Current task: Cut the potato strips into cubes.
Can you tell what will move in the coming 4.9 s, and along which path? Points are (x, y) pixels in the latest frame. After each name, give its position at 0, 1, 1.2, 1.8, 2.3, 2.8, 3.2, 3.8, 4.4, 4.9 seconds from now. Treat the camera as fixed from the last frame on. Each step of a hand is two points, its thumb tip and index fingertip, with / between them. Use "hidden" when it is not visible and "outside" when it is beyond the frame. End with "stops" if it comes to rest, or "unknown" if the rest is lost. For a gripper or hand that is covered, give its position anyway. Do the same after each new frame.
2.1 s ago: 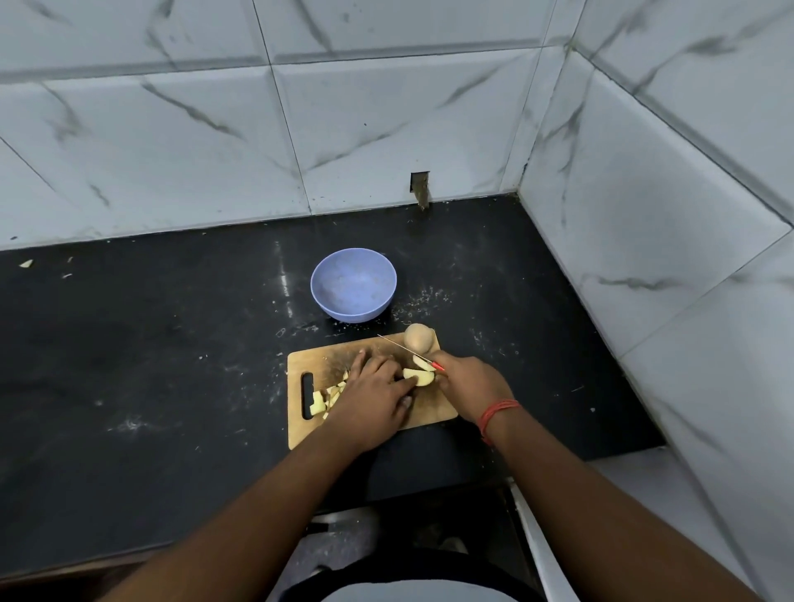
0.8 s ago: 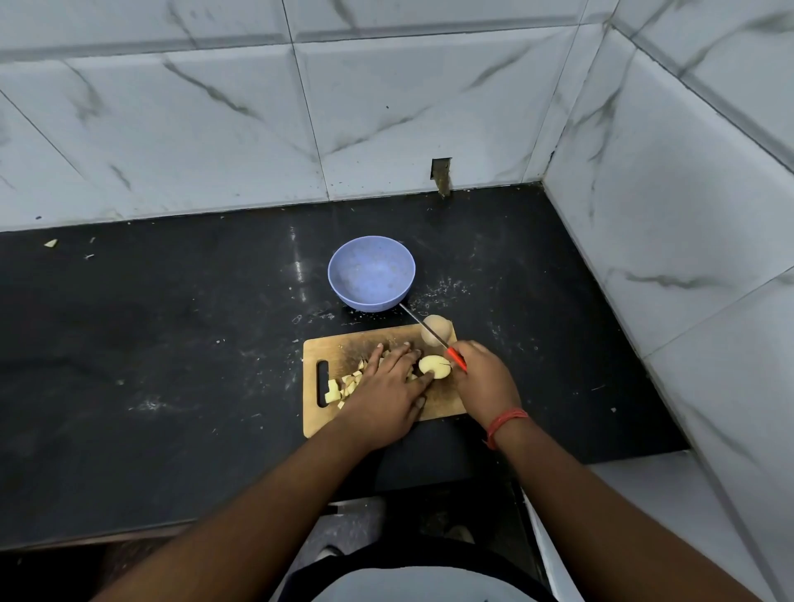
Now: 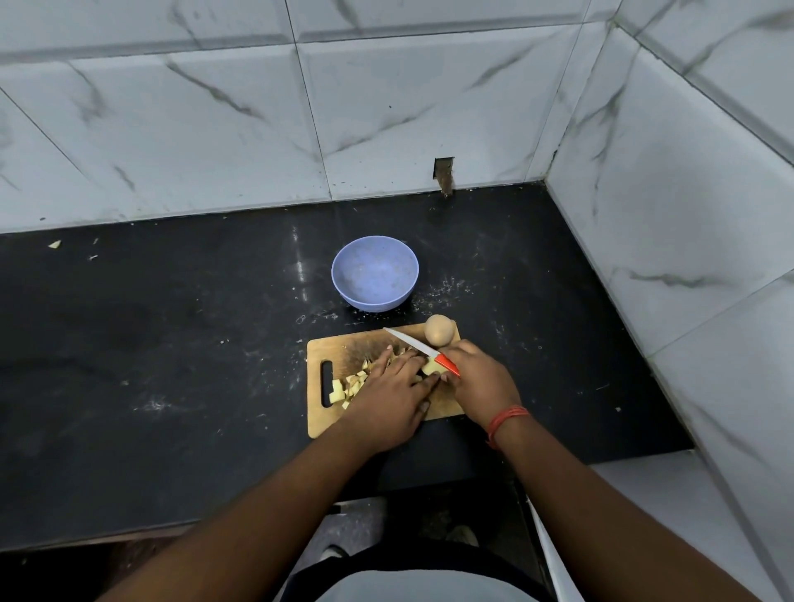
red-handled knife: (429, 351) (463, 390) (463, 390) (455, 389) (456, 394) (460, 399) (453, 393) (446, 386) (453, 398) (447, 392)
right hand: (442, 370)/(434, 353) (465, 413)/(467, 415) (469, 409)/(471, 414) (468, 415)/(466, 409) (459, 432)/(461, 420) (465, 424)/(466, 424) (465, 437)/(467, 419) (448, 415)/(450, 404) (459, 428)/(461, 421) (454, 426)/(452, 412)

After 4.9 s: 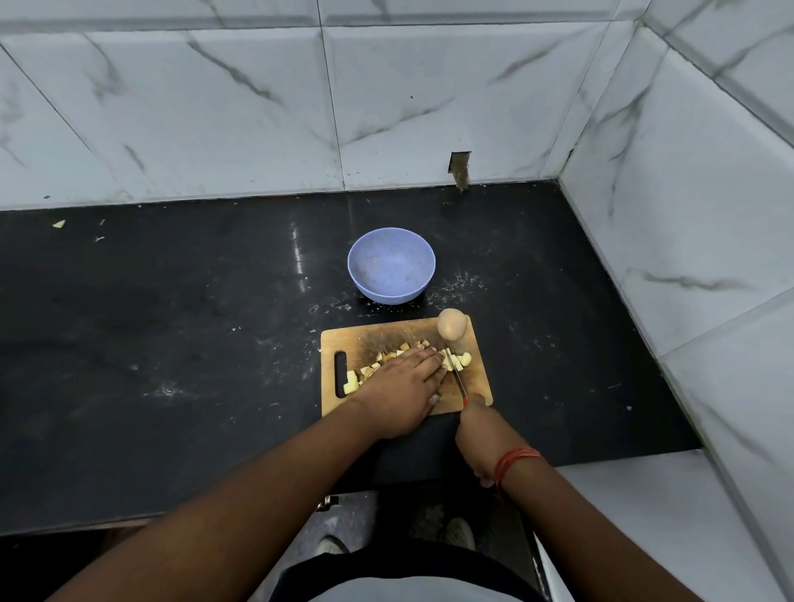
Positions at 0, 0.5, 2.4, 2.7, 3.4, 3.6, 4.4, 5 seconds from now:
red-handled knife: (462, 386) (459, 388) hidden (455, 389) (517, 385) (521, 361) (468, 344) (439, 340)
bunch of potato strips: (450, 361) (451, 360) (448, 358) (449, 358) (467, 359) hidden hidden hidden
pile of potato cubes: (371, 367) (371, 367) (371, 367) (371, 367) (371, 367) (371, 367) (417, 366) (420, 367)
left hand: (440, 389)/(448, 355) (442, 388)/(448, 354) (436, 394)/(438, 362) (437, 391)/(435, 362) (465, 398)/(466, 365) (477, 395)/(474, 356) (410, 394)/(393, 360) (411, 374)/(407, 339)

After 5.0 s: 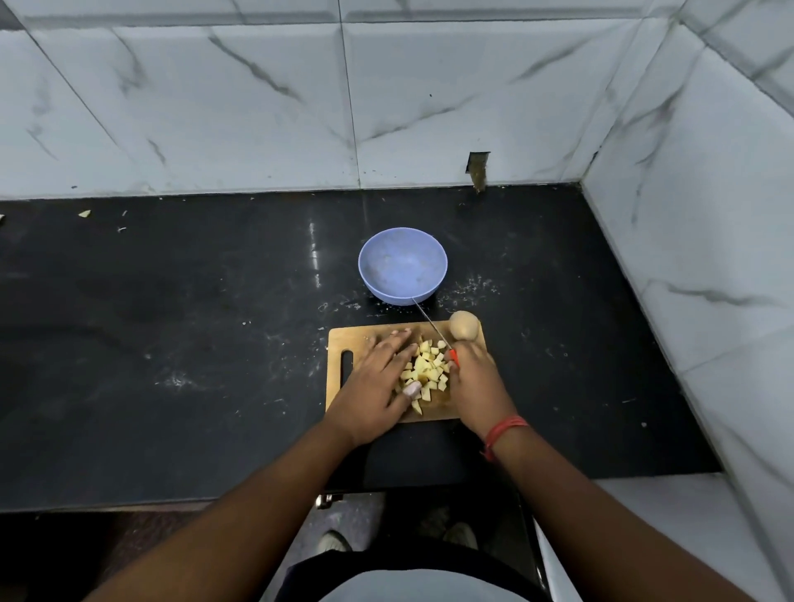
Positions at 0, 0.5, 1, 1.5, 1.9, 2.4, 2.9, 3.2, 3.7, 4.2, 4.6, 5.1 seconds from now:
red-handled knife: (447, 345) (432, 342) (493, 312) (479, 332) (480, 333) (474, 331) (471, 336) (489, 340) (472, 348) (490, 366) (478, 372) (472, 359)
round unpeeled potato: (464, 326) (464, 326) (467, 327) (466, 351) (466, 351) (461, 350) (460, 353) stops
pile of potato cubes: (426, 371) (416, 373) (385, 365) (395, 365) (400, 353) (401, 354) (392, 358) stops
left hand: (417, 378)/(414, 342) (410, 365)/(403, 331) (475, 350)/(463, 317) (459, 417)/(459, 386) (443, 392)/(443, 374) (438, 406)/(449, 387) (459, 381)/(457, 345) (452, 382)/(452, 354) (455, 384)/(456, 352) (458, 390)/(459, 351) (462, 382)/(458, 354) (456, 372)/(454, 353)
right hand: (458, 357)/(449, 362) (439, 354)/(429, 338) (484, 336)/(472, 317) (475, 349)/(468, 330) (473, 350)/(467, 332) (467, 349)/(459, 330) (467, 352)/(454, 350) (490, 352)/(476, 351) (465, 366)/(465, 352) (489, 379)/(487, 383) (484, 396)/(481, 385) (485, 399)/(476, 383)

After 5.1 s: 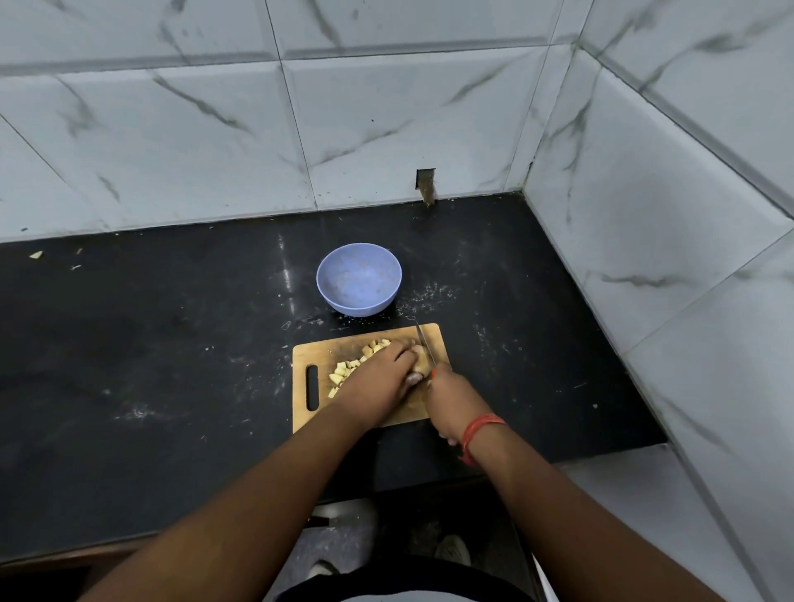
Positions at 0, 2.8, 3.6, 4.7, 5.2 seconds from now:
red-handled knife: (431, 360) (440, 393) (431, 370) (425, 358) (425, 355)
right hand: (445, 396)/(437, 382) (448, 436)/(451, 420) (444, 409)/(438, 388) (427, 389)/(432, 382) (444, 406)/(443, 414)

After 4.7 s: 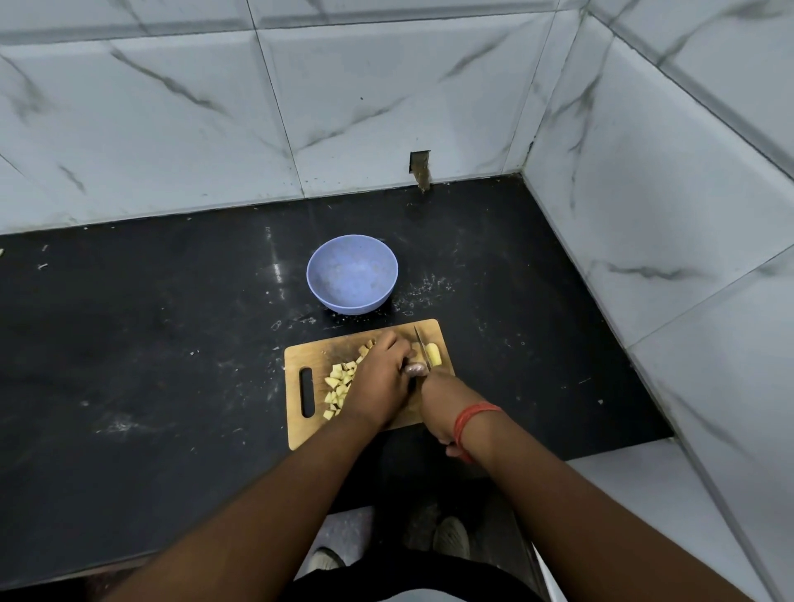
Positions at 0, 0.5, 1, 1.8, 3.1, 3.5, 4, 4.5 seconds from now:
red-handled knife: (427, 361) (427, 357) (429, 371) (432, 384) (446, 377) (447, 394) (437, 358) (440, 367)
round unpeeled potato: (414, 356) (416, 355) (415, 357) (415, 357) (411, 367) (417, 372) (417, 379) (416, 382)
left hand: (419, 364)/(411, 363) (415, 364)/(413, 363) (416, 367)/(409, 361) (414, 366)/(409, 363) (409, 380)/(405, 363) (427, 385)/(412, 364) (417, 376)/(410, 363) (414, 386)/(417, 366)
right hand: (430, 393)/(435, 388) (448, 409)/(447, 421) (433, 409)/(433, 404) (433, 416)/(432, 408) (476, 405)/(463, 388) (452, 411)/(448, 418) (438, 382)/(425, 367) (413, 387)/(423, 366)

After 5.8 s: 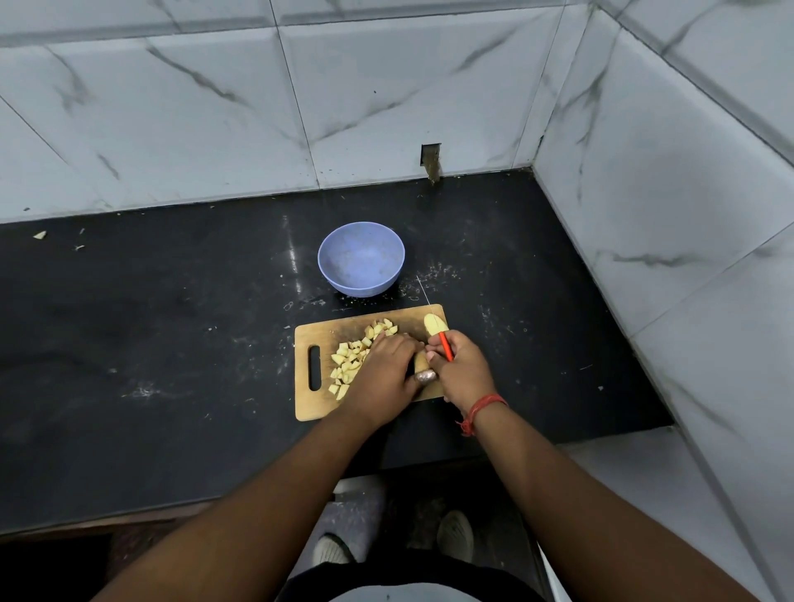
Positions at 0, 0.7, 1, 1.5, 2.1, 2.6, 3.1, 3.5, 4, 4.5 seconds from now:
red-handled knife: (442, 333) (441, 372) (439, 374) (436, 369) (439, 374) (440, 365) (437, 376) (437, 379) (444, 397) (439, 382)
left hand: (435, 370)/(423, 350) (428, 373)/(415, 354) (427, 370)/(414, 358) stops
right hand: (428, 352)/(428, 343) (448, 396)/(448, 391) (446, 404)/(448, 396) (441, 402)/(441, 386) (449, 406)/(449, 390) (439, 423)/(455, 436) (418, 397)/(429, 435) (469, 446)/(487, 446) (457, 438)/(455, 420) (443, 409)/(447, 408)

